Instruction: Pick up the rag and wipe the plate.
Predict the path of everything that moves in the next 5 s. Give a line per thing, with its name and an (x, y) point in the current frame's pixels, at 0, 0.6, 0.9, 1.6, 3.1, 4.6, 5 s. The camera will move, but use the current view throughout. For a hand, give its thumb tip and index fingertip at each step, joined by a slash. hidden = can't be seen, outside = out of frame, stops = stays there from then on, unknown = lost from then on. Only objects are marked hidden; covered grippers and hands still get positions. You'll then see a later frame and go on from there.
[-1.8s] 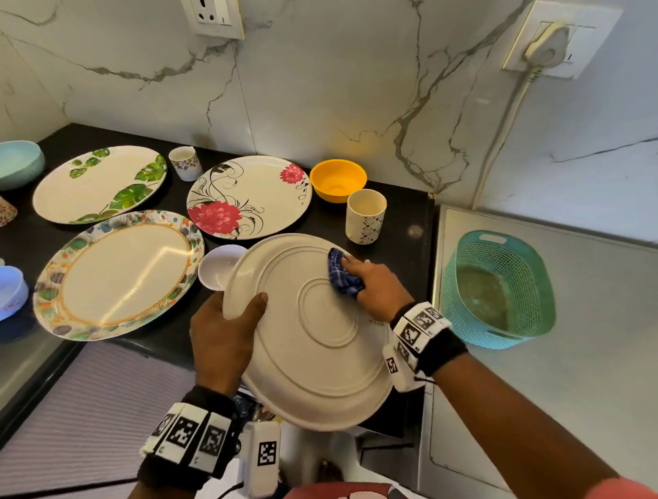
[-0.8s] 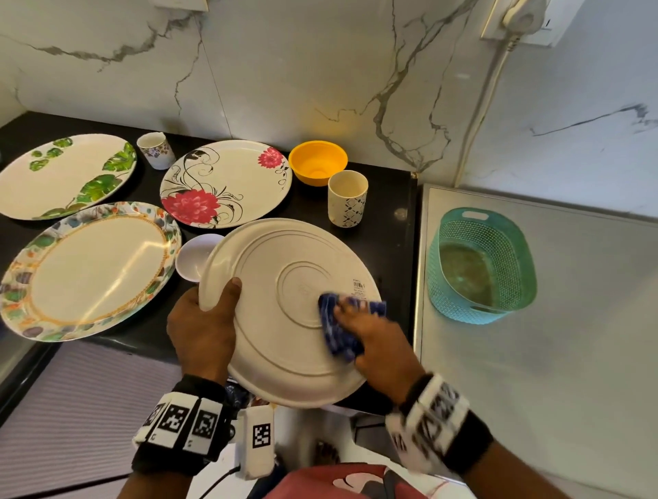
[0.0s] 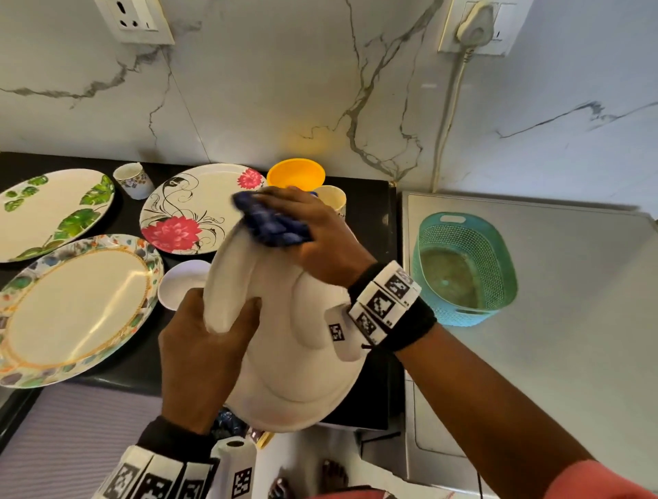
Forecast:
round plate with colorful leaf-patterned rim: (290, 321) (267, 302) (278, 334) (261, 350) (288, 350) (267, 326) (265, 335)
blue checkered rag: (269, 220) (271, 225) (321, 234) (343, 352) (242, 313) (358, 399) (340, 342)
left hand: (256, 301)/(232, 294) (213, 289)/(220, 317) (190, 312)/(201, 353) (160, 329)/(185, 348) (193, 315)/(217, 336) (178, 296)/(196, 331) (174, 304)/(195, 336)
right hand: (288, 239)/(273, 201) (284, 241)/(277, 198) (321, 246)/(315, 216) (348, 371)/(341, 328) (258, 335)/(228, 301) (360, 426)/(329, 403) (355, 367)/(337, 326)

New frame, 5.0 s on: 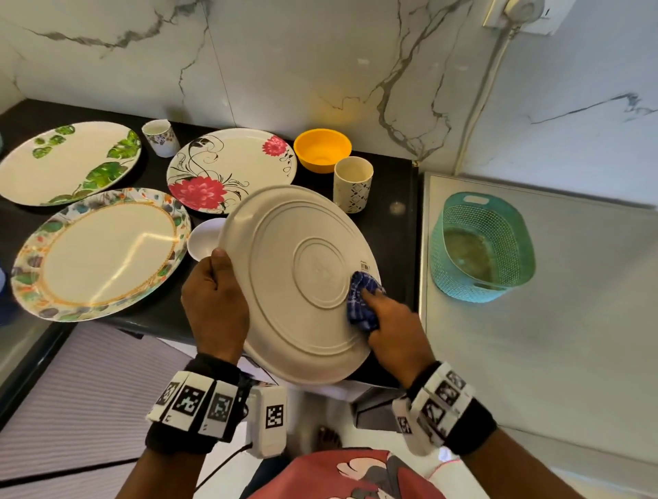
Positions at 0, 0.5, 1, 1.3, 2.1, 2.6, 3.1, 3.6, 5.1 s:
round plate with colorful leaf-patterned rim: (299, 284) (288, 283) (289, 287) (299, 289) (293, 280) (318, 284) (308, 299) (332, 316) (292, 278)
blue checkered rag: (362, 301) (364, 284) (331, 345) (359, 239) (259, 218) (300, 334) (388, 325) (271, 262) (379, 291)
left hand: (217, 246)/(236, 278) (206, 254)/(231, 275) (203, 268)/(227, 283) (222, 258)/(242, 284) (212, 231)/(258, 229) (241, 252)/(263, 276) (228, 267)/(247, 288) (267, 274)/(274, 284) (209, 247)/(230, 276)
right hand: (375, 325)/(360, 287) (373, 307)/(359, 279) (338, 376)/(319, 333) (368, 256)/(353, 236) (283, 247)/(246, 204) (302, 371)/(270, 336) (395, 346)/(378, 304) (298, 278)/(259, 248) (395, 308)/(367, 285)

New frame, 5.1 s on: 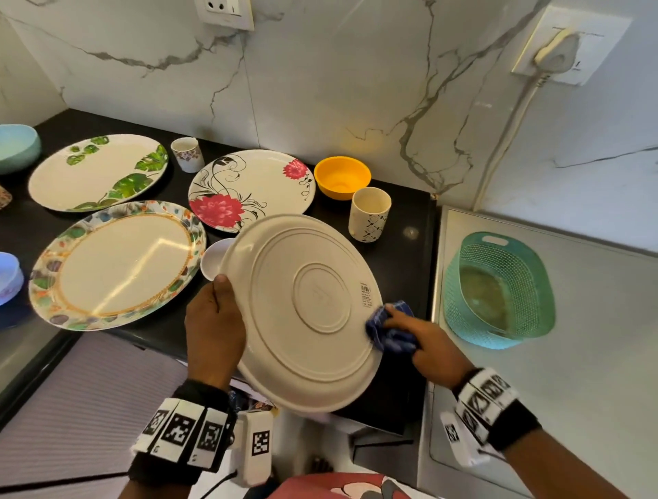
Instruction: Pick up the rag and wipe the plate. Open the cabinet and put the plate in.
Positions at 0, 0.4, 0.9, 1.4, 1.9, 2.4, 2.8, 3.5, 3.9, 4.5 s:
round plate with colorful leaf-patterned rim: (302, 312) (306, 321) (307, 320) (310, 339) (311, 333) (281, 309) (339, 283) (279, 331) (257, 336) hidden
blue checkered rag: (390, 328) (373, 290) (338, 405) (274, 263) (376, 297) (393, 334) (393, 333) stops
left hand: (223, 273)/(241, 304) (216, 281)/(233, 318) (219, 281)/(234, 311) (232, 287)/(247, 319) (230, 291)/(244, 326) (201, 271)/(212, 315) (305, 338)/(290, 341) (281, 440)/(270, 425) (265, 436)/(258, 425) (149, 17)/outside
right hand: (405, 348)/(377, 321) (384, 312)/(368, 283) (343, 444)/(322, 399) (290, 275)/(270, 245) (382, 302)/(373, 291) (401, 327)/(403, 309) (399, 326)/(421, 303) (397, 380)/(405, 372) (308, 377)/(306, 374) outside

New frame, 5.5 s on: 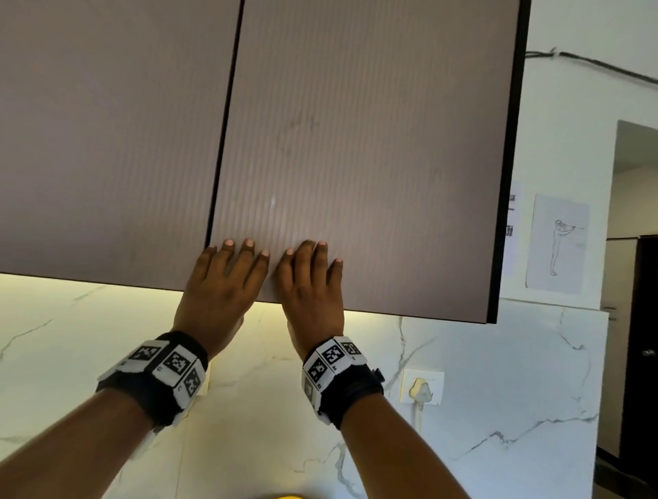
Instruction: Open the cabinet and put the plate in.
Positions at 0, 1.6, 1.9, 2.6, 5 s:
brown cabinet door with pale inner side: (365, 154) hidden outside outside (550, 90)

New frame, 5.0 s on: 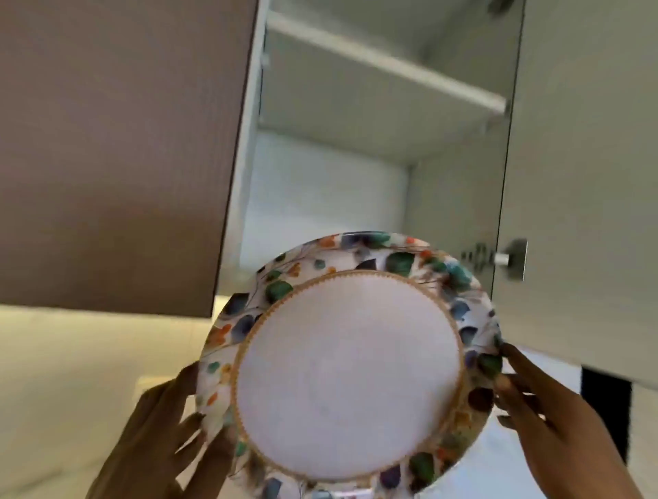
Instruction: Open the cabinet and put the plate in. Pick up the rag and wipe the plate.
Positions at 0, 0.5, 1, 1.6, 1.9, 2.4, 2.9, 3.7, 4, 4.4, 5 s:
round plate with colorful leaf-patterned rim: hidden outside outside (411, 36) (408, 44) (402, 61) hidden hidden hidden hidden hidden

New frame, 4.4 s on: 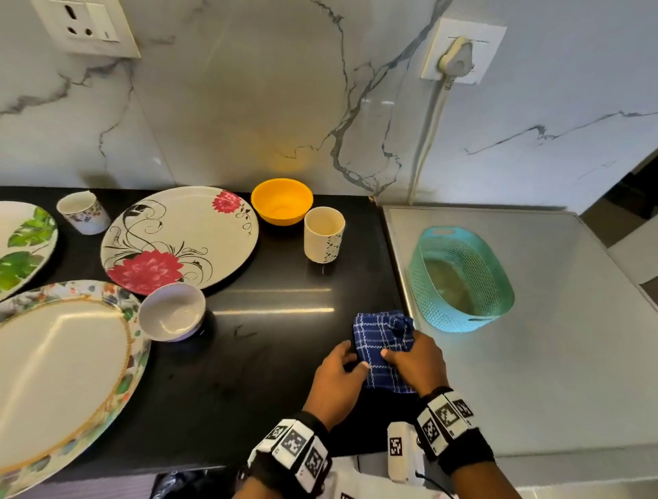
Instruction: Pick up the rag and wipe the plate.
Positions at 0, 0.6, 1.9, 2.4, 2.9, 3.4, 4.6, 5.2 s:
large plate with colorful leaf-patterned rim: (46, 379) (46, 379) outside outside (228, 365) (236, 360) (246, 348) (246, 369)
blue checkered rag: (383, 348) (364, 337) (227, 411) (308, 396) (336, 378) (288, 473) (297, 457) (262, 344)
left hand: (365, 364)/(354, 341) (358, 341)/(349, 332) outside outside (112, 375)/(129, 348) (123, 375)/(136, 352) (139, 365)/(153, 347) (133, 374)/(155, 347)
right hand: (383, 350)/(397, 336) (358, 373)/(371, 325) (228, 416)/(236, 388) (293, 398)/(305, 366) (346, 392)/(337, 357) (321, 489)/(290, 453) (317, 458)/(291, 430) (286, 356)/(255, 319)

